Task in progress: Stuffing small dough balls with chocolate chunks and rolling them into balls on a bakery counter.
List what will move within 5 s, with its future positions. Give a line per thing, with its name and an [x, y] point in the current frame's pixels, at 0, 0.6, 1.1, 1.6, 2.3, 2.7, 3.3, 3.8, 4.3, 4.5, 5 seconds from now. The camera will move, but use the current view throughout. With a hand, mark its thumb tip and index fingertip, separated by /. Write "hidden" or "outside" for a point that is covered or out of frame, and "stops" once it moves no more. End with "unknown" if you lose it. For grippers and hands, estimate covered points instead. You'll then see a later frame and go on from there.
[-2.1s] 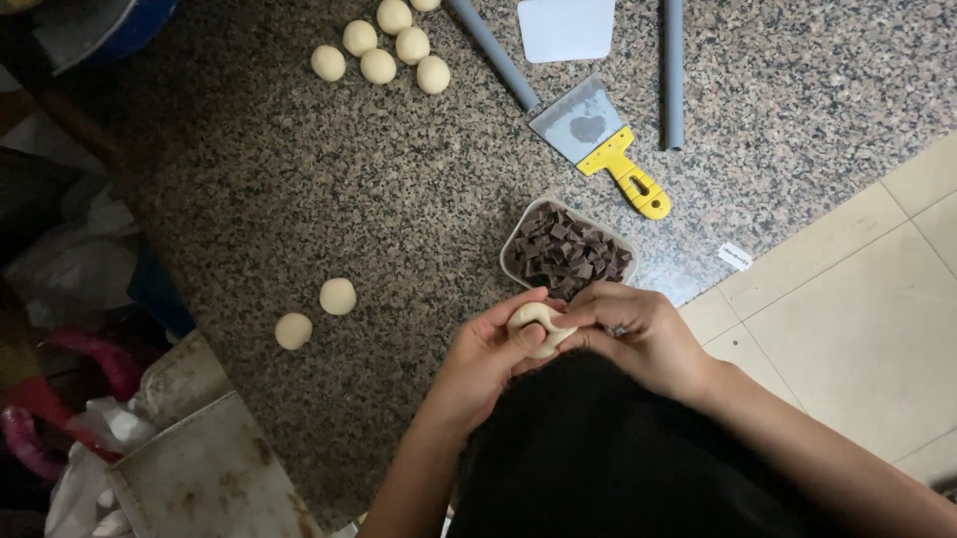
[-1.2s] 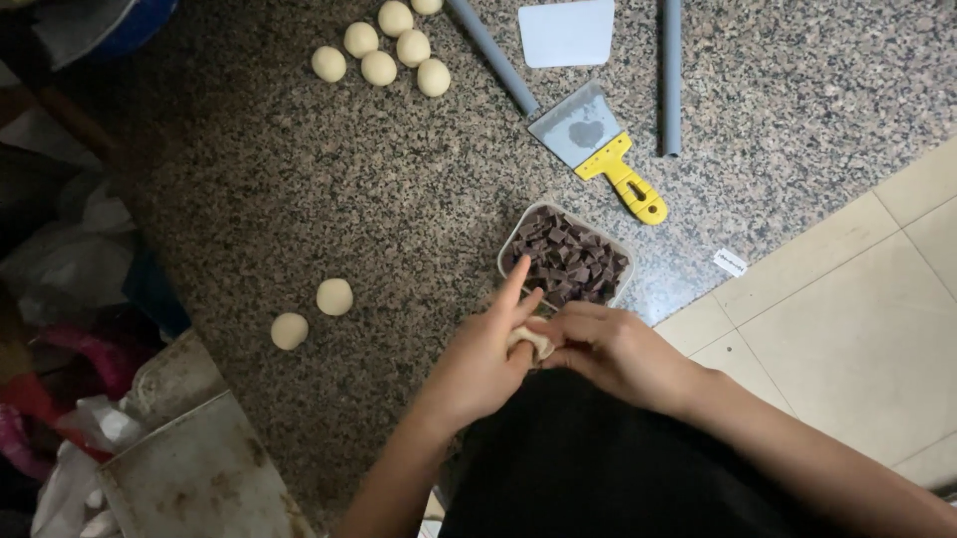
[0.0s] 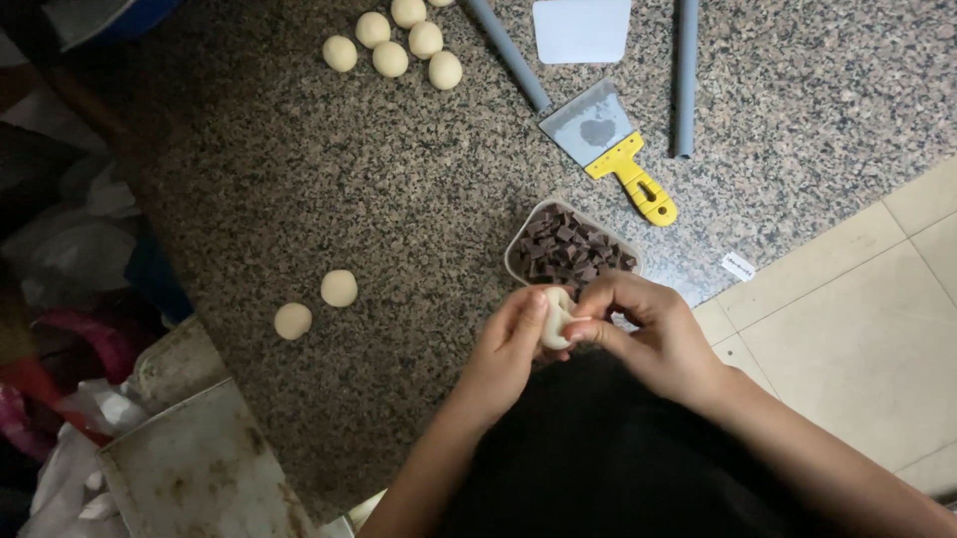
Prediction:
small pale dough ball: [556, 318] [542, 331] [542, 320] [514, 349] [310, 363] stops
small pale dough ball: [339, 54] [339, 54] [339, 54] [339, 54] [339, 54] [339, 54] [347, 56] [426, 355] [429, 354] stops
left hand: [530, 297]/[555, 292] [516, 284]/[561, 298] [504, 297]/[565, 307] [483, 284]/[538, 362] [315, 348]/[308, 350] [297, 328]/[270, 347] [360, 67]/[356, 46] [445, 359]/[430, 349] [469, 311]/[419, 275] [469, 307]/[419, 272] [443, 353]/[416, 328]
right hand: [564, 332]/[569, 317] [544, 343]/[543, 297] [552, 320]/[558, 306] [512, 364]/[527, 362] [500, 313]/[514, 273] [527, 280]/[532, 279] [647, 252]/[650, 254] [661, 248]/[663, 252] [663, 270]/[670, 260] [612, 286]/[618, 253] [580, 289]/[573, 259]

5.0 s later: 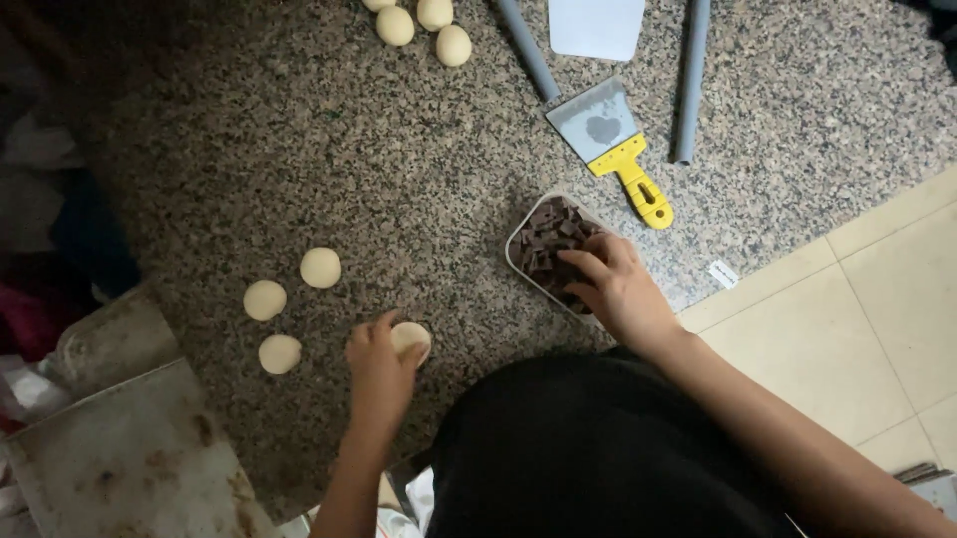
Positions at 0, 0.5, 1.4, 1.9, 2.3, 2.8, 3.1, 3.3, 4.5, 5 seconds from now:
small pale dough ball: [410, 342] [437, 330] [571, 286] [557, 301] [570, 290] [568, 310] stops
pinch of dark chocolate chunks: hidden hidden [583, 290] [613, 283] [590, 297] [584, 309] [578, 305] [575, 309] [562, 301] [576, 308]
left hand: [421, 343]/[392, 315] [465, 351]/[446, 332] [559, 271]/[579, 292] [568, 295]/[555, 276] [557, 274]/[573, 267] [572, 302]/[569, 276] [577, 306]/[567, 278] [588, 322]/[570, 273] [570, 304]/[557, 270] [560, 294]/[561, 272]
right hand: [569, 285]/[565, 255] [574, 279]/[574, 261] [587, 303]/[585, 277] [599, 317]/[608, 259] [572, 322]/[581, 266] [597, 318]/[585, 281] [599, 306]/[593, 284] [601, 305]/[580, 297] [572, 340]/[584, 305] [588, 337]/[598, 307]

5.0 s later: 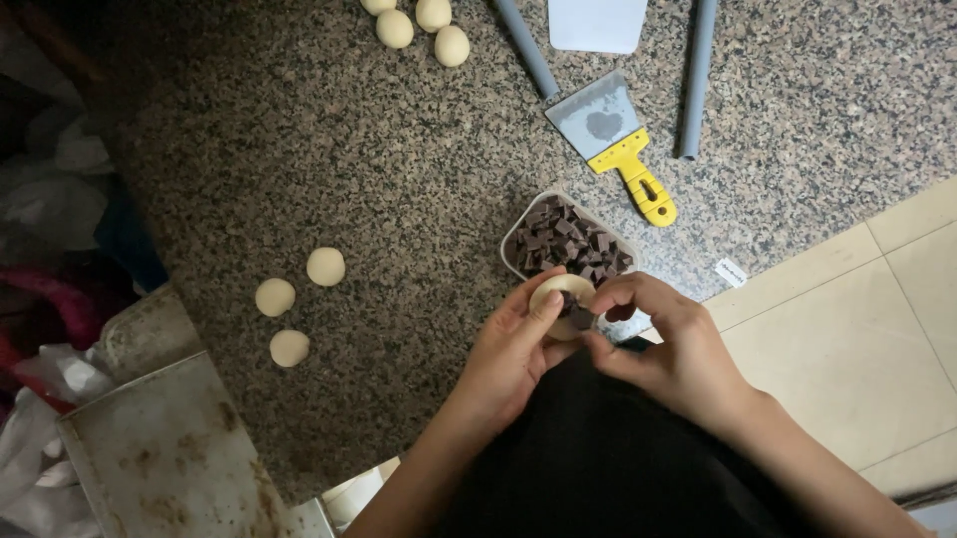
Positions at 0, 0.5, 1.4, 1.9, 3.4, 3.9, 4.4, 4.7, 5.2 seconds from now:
small pale dough ball: [564, 306] [566, 303] [559, 311] [552, 319] [540, 334] [564, 290] [551, 305] [548, 321] [543, 339]
pinch of dark chocolate chunks: [573, 309] [573, 306] [555, 310] [548, 318] [536, 334] [568, 285] [554, 297] hidden hidden
left hand: [557, 295]/[562, 272] [540, 282]/[562, 268] [570, 322]/[560, 276] [553, 321]/[552, 279] [529, 330]/[529, 243] [538, 298]/[550, 261] [528, 296]/[557, 276] [530, 290]/[562, 327] [528, 279]/[558, 356]
right hand: [583, 339]/[593, 309] [594, 324]/[596, 308] [602, 329]/[596, 278] [566, 349]/[562, 297] [541, 356]/[533, 313] [572, 323]/[586, 255] [556, 326]/[568, 299] [555, 328]/[556, 319] [552, 343]/[557, 330]

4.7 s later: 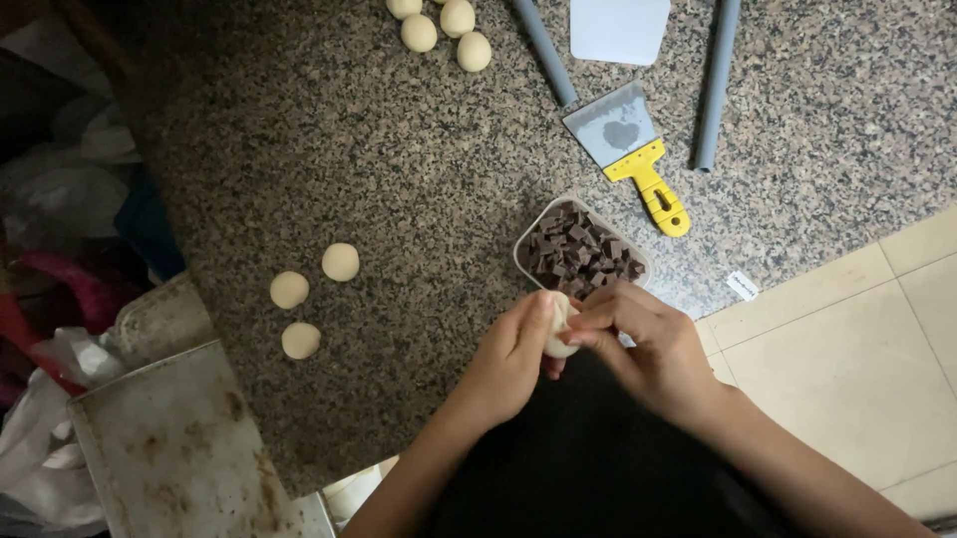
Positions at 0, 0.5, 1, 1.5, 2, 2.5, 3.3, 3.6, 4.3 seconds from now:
small pale dough ball: [559, 324] [553, 341] [559, 322] [530, 372] [353, 312] [339, 319] [416, 331] hidden hidden
left hand: [542, 293]/[572, 332] [540, 283]/[567, 360] [511, 280]/[583, 301] [536, 308]/[540, 403] [377, 294]/[347, 301] [332, 339]/[288, 338] [305, 402]/[282, 395] stops
right hand: [566, 332]/[567, 323] [561, 347]/[567, 334] [573, 317]/[579, 303] [535, 401]/[545, 345] [531, 318]/[549, 294] [531, 357]/[519, 348] [403, 325]/[394, 317] [427, 345]/[416, 335] [437, 341]/[428, 324]

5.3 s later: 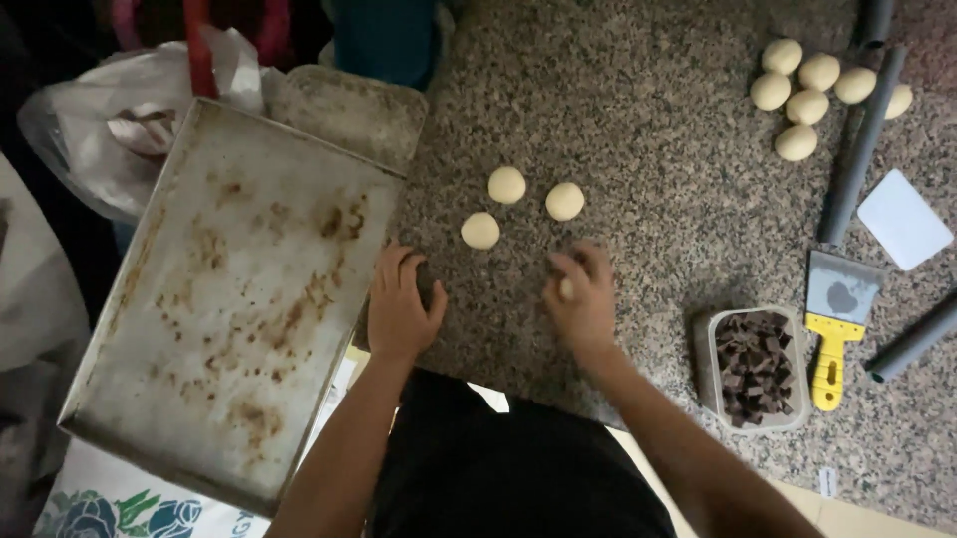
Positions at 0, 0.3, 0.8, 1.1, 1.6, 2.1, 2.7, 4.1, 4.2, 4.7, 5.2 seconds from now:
small pale dough ball: [480, 230] [480, 230] [480, 230] [480, 230] [480, 230] [480, 230] [480, 230] [480, 230] [480, 230] [480, 230] [562, 297]
small pale dough ball: [570, 288] [558, 321] [560, 321] [561, 319] [561, 322] [563, 324] [410, 321] [183, 435] [175, 430] stops
left hand: [438, 280]/[422, 262] [434, 283]/[420, 263] [562, 350]/[569, 295] [562, 341]/[570, 301] [564, 338]/[571, 303] [560, 343]/[570, 303] [428, 337]/[402, 306] [220, 431]/[160, 431] [212, 436]/[150, 441] [397, 294]/[373, 266] [452, 277]/[400, 240]
right hand: [552, 282]/[555, 255] [561, 357]/[603, 298] [571, 356]/[587, 311] [558, 350]/[559, 318] [560, 349]/[562, 314] [564, 349]/[566, 317] [578, 347]/[599, 305] [573, 347]/[593, 306] [570, 347]/[587, 317] [495, 261]/[506, 216] [543, 298]/[548, 271]

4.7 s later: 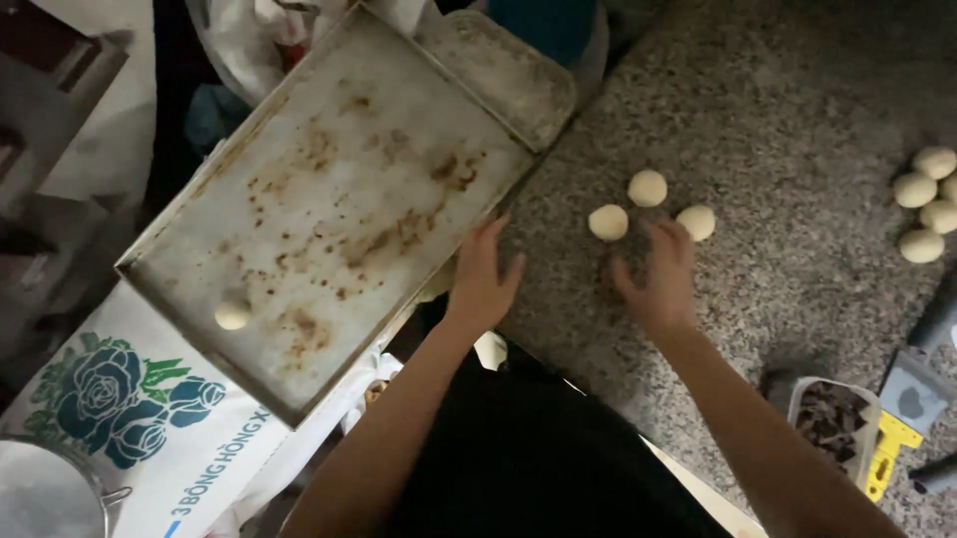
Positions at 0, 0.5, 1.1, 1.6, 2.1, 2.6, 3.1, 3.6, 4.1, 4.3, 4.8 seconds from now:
small pale dough ball: [607, 223] [666, 311] [653, 286] [641, 294] [629, 302] [617, 311] [619, 311] [324, 252] [275, 260] [282, 257] [289, 240]
left hand: [517, 254]/[498, 220] [568, 256]/[523, 205] [571, 254]/[525, 197] [572, 260]/[521, 200] [577, 274]/[520, 197] [575, 278]/[520, 199] [609, 327]/[630, 295] [349, 257]/[318, 236] [293, 264]/[268, 246] [299, 262]/[275, 243] [318, 226]/[273, 206]
right hand: [619, 255]/[651, 216] [646, 306]/[661, 282] [628, 288]/[628, 263] [608, 302]/[612, 289] [607, 327]/[615, 292] [611, 343]/[672, 289] [634, 348]/[669, 305] [640, 345]/[657, 316] [620, 342]/[646, 321] [622, 339]/[647, 303] [648, 322]/[682, 296]

